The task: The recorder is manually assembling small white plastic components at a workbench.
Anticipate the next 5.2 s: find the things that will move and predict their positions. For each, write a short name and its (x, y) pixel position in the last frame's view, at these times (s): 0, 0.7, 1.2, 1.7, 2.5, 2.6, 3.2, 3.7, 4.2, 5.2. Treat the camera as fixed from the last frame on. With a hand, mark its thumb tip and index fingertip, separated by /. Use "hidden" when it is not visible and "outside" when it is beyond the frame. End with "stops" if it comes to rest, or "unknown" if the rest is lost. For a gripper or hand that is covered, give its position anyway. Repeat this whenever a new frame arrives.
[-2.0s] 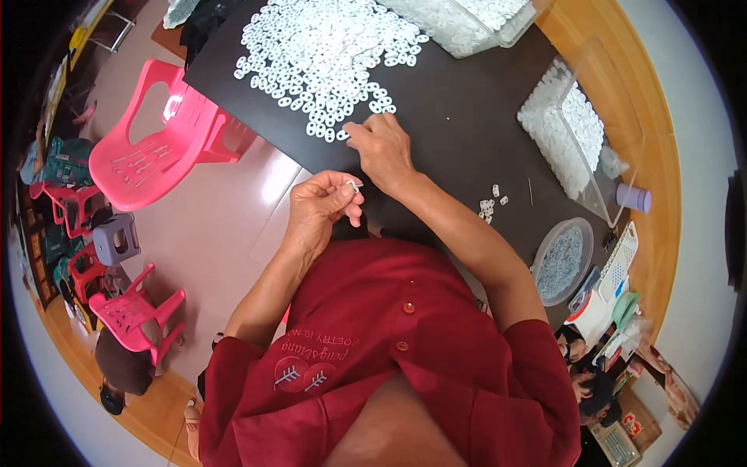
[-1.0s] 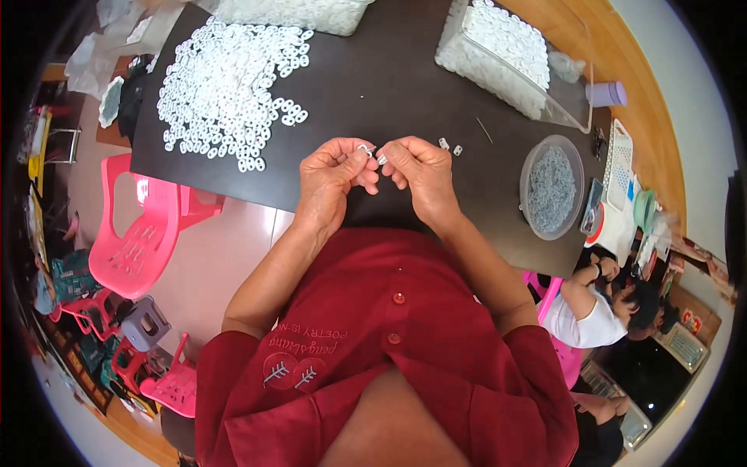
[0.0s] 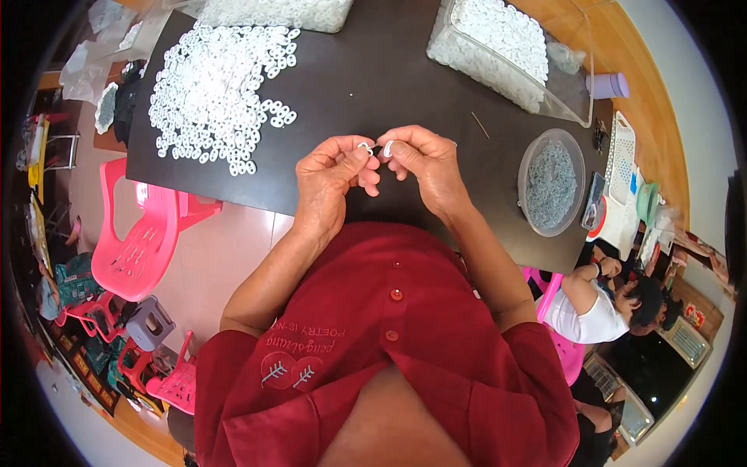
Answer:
white oval plastic shell: (388, 148) (385, 145) (383, 145) (382, 146) (379, 148) (379, 149) (372, 155) stops
small white plastic insert: (364, 147) (367, 153) (368, 155) (368, 155) (364, 157) (365, 157) (367, 162) (369, 165) stops
left hand: (362, 146)/(368, 144) (368, 153)/(372, 146) (368, 155)/(373, 148) (369, 155)/(373, 150) (365, 158)/(371, 154) (366, 158)/(371, 154) (368, 164)/(369, 150) (369, 165)/(371, 147) (365, 164)/(368, 144) (363, 162)/(368, 149)

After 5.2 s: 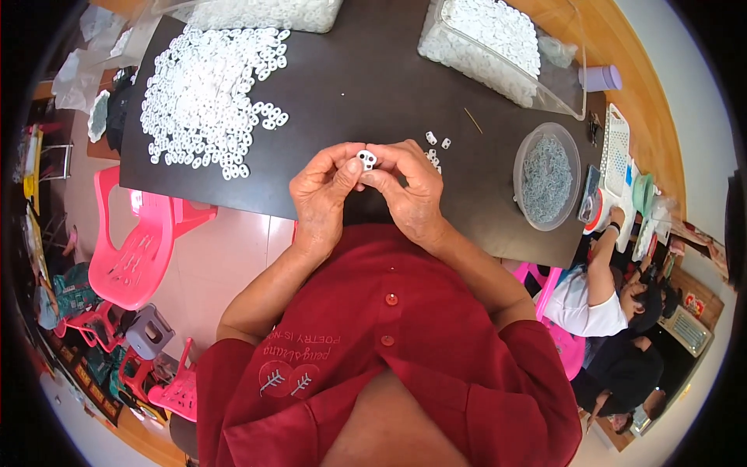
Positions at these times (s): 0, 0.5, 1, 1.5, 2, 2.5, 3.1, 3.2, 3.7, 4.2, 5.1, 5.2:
white oval plastic shell: (366, 156) (364, 158) (364, 154) (378, 159) (372, 127) (467, 41) hidden hidden hidden hidden hidden hidden
small white plastic insert: (368, 166) (364, 167) (366, 162) (379, 162) (370, 133) (466, 46) hidden hidden hidden hidden hidden hidden
small white plastic insert: (446, 142) (446, 142) (446, 142) (446, 142) (446, 142) (446, 142) (442, 142) (444, 141) (364, 155) (338, 164) hidden hidden
left hand: (356, 161)/(361, 148) (349, 161)/(357, 146) (351, 160)/(359, 145) (363, 155)/(369, 158) (373, 139)/(369, 112) (466, 52)/(466, 27) (399, 135)/(404, 126) (391, 151)/(394, 140) (367, 158)/(374, 161) (331, 160)/(339, 163) (385, 170)/(385, 168) (388, 175)/(386, 176)
right hand: (368, 172)/(371, 148) (365, 170)/(368, 148) (365, 166)/(371, 143) (377, 165)/(385, 148) (516, 83)/(518, 74) (529, 131)/(530, 122) (446, 144)/(442, 138) (449, 143)/(449, 139) (381, 161)/(376, 155) (356, 162)/(348, 153) (531, 173)/(530, 167) (529, 173)/(529, 166)

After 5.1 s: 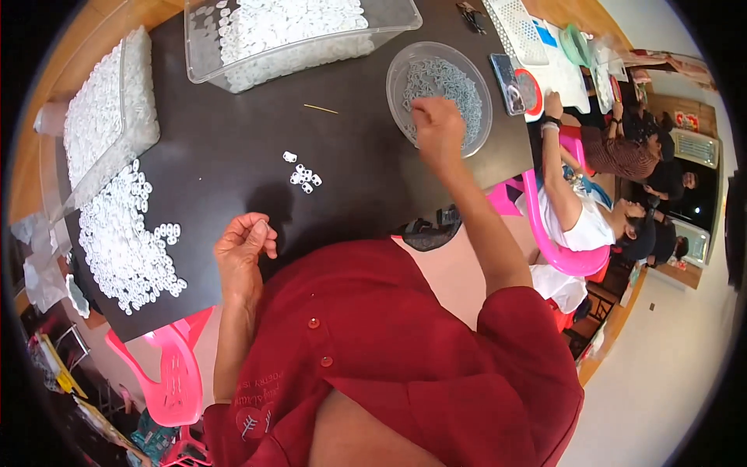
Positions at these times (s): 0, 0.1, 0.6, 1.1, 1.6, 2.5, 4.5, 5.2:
small white plastic insert: hidden hidden hidden hidden hidden hidden (257, 246) (209, 276)
tiny metal spring: hidden hidden hidden hidden hidden hidden (275, 220) (234, 248)
left hand: (260, 223)/(262, 218) (266, 223)/(268, 223) (274, 223)/(275, 224) (289, 219)/(291, 221) (291, 223)/(293, 225) (283, 225)/(285, 225) (264, 227)/(268, 220) (227, 252)/(230, 248)
right hand: (411, 114)/(407, 108) (419, 110)/(415, 103) (418, 109)/(416, 103) (417, 113)/(415, 107) (401, 115)/(402, 113) (397, 117)/(397, 111) (281, 216)/(274, 206) (233, 243)/(227, 235)

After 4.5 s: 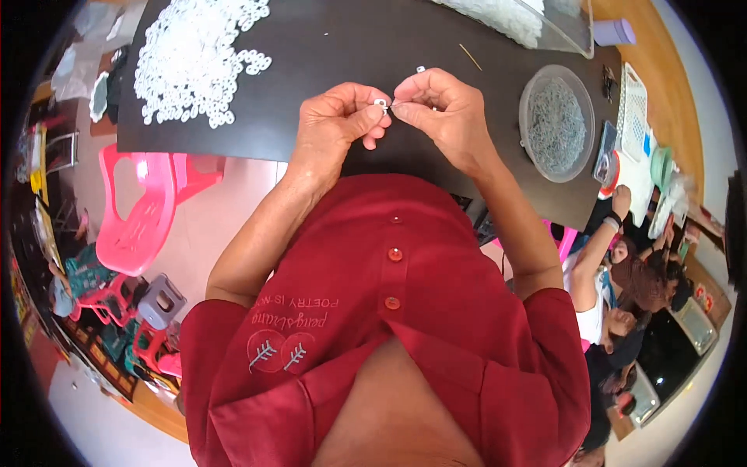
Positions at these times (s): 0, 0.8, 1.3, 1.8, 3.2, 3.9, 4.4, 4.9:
small white plastic insert: (381, 106) (323, 101) (311, 101) (313, 103) (305, 113) (258, 131) (286, 87) (363, 85)
white oval plastic shell: hidden hidden hidden hidden hidden (274, 64) (327, 88) (387, 88)
tiny metal spring: (391, 107) (331, 104) (321, 104) (320, 107) (311, 113) (263, 126) (294, 83) (373, 83)
left hand: (380, 104)/(385, 102) (322, 103)/(328, 101) (310, 101)/(316, 99) (311, 104)/(318, 107) (304, 113)/(308, 109) (253, 129)/(259, 126) (283, 86)/(290, 83) (359, 82)/(364, 82)
right hand: (400, 107)/(400, 95) (335, 99)/(335, 88) (329, 99)/(327, 87) (327, 101)/(324, 89) (317, 109)/(314, 110) (276, 69)/(273, 58) (330, 91)/(325, 86) (390, 87)/(386, 79)

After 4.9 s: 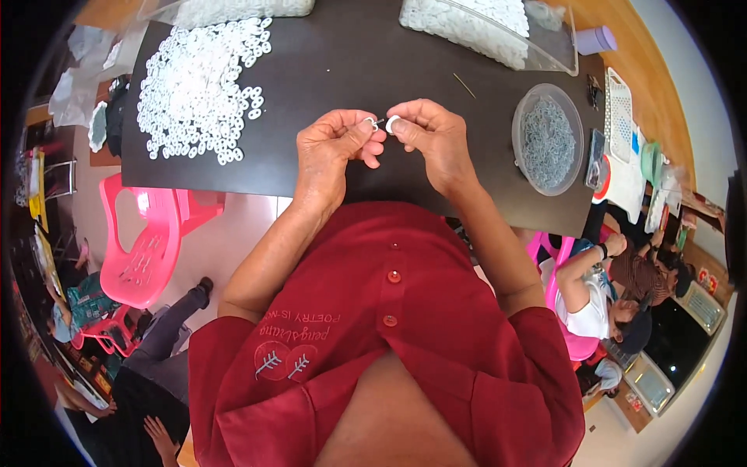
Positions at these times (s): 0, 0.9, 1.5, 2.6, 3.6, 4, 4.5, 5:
small white plastic insert: (371, 123) hidden hidden (383, 129) hidden hidden (392, 127) (388, 123)
left hand: (368, 119)/(371, 119) (382, 123)/(382, 122) (381, 129)/(381, 126) (383, 129)/(386, 112) (379, 135)/(384, 114) (380, 130)/(385, 113) (380, 124)/(386, 113) (380, 121)/(383, 108)
right hand: (395, 123)/(391, 115) (403, 116)/(396, 108) (398, 119)/(390, 111) (397, 123)/(388, 116) (394, 140)/(391, 119) (394, 135)/(394, 114) (393, 137)/(400, 114) (389, 130)/(394, 111)

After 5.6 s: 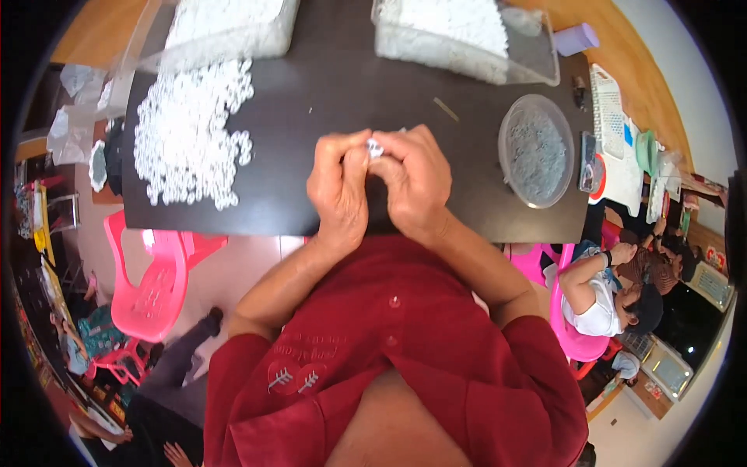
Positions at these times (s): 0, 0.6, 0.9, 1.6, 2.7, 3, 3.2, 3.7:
small white plastic insert: (375, 152) (420, 102) hidden hidden hidden hidden hidden hidden
white oval plastic shell: (373, 146) (420, 98) hidden hidden hidden hidden hidden hidden
white oval plastic shell: hidden hidden hidden hidden (340, 168) (369, 166) (394, 164) (328, 161)
tiny metal spring: hidden hidden hidden hidden hidden hidden (444, 154) (403, 167)
left hand: (359, 148)/(364, 138) (381, 144)/(384, 120) (253, 161)/(250, 152) (273, 168)/(273, 162) (340, 170)/(339, 165) (376, 168)/(374, 163) (395, 166)/(396, 162) (330, 163)/(332, 158)
right hand: (373, 155)/(378, 139) (433, 107)/(438, 93) (501, 22)/(503, 3) (533, 139)/(534, 131) (502, 140)/(503, 139) (504, 151)/(506, 149) (451, 159)/(453, 154) (409, 173)/(406, 163)

